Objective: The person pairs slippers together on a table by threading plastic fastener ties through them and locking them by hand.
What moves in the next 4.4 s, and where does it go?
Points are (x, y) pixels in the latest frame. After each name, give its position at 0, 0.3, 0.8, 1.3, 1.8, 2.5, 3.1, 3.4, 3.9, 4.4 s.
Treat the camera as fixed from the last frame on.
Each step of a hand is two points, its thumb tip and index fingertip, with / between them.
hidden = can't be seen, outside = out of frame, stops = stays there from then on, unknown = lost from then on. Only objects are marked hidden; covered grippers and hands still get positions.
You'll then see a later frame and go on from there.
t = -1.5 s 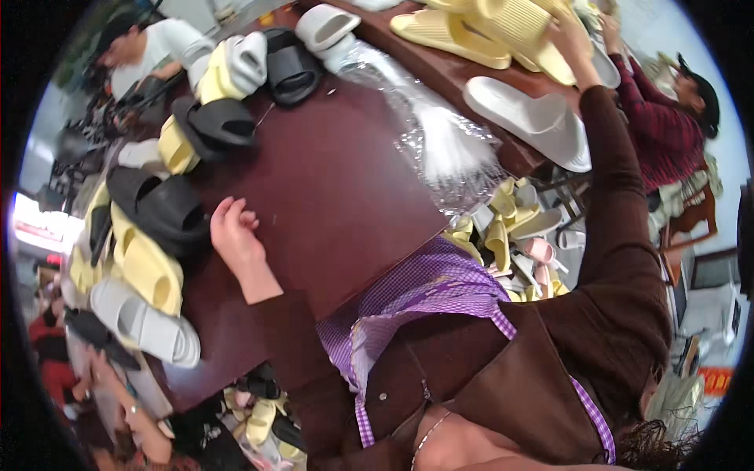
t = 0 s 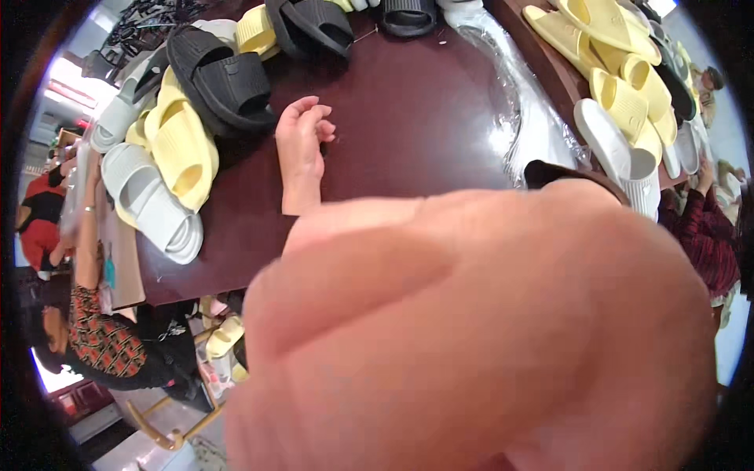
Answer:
light grey slipper: (164, 219) (164, 219) (164, 219) (164, 219) (164, 219) (175, 249) (319, 216) (326, 200) (306, 199) (315, 173)
light grey slipper: (137, 185) (137, 185) (137, 185) (137, 185) (137, 185) (148, 207) (363, 140) (381, 134) (391, 122) (422, 116)
left hand: (317, 107)/(315, 100) (319, 105)/(321, 92) (74, 190)/outside (207, 229)/outside (212, 197)/(187, 149) (200, 301)/(185, 284) (265, 281)/(253, 244) (275, 254)/(265, 221) (241, 247)/(233, 225) (242, 106)/(244, 95)
right hand: (553, 279)/(512, 292) (594, 262)/(560, 278) (674, 299)/(662, 330) unknown

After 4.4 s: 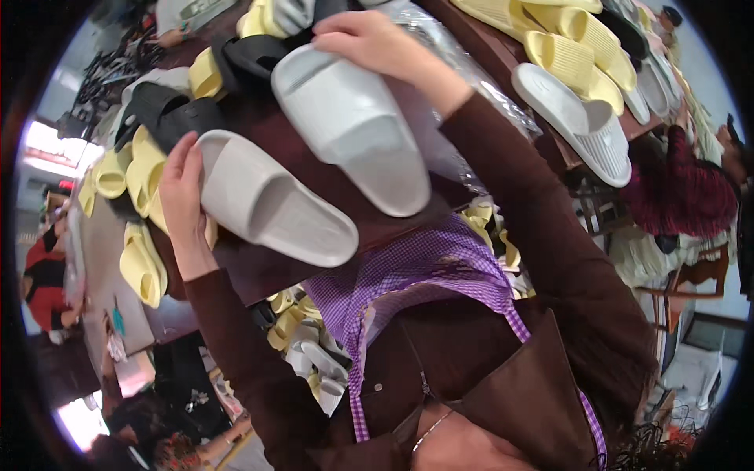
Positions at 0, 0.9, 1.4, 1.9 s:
light grey slipper: (273, 200) (304, 183) stops
left hand: (195, 156)/(197, 145) (460, 173)/(458, 158) (469, 129)/(474, 112) (464, 127)/(462, 129)
right hand: (323, 40)/(325, 35) (520, 163)/(524, 153) (495, 137)/(496, 118) (496, 133)/(498, 110)

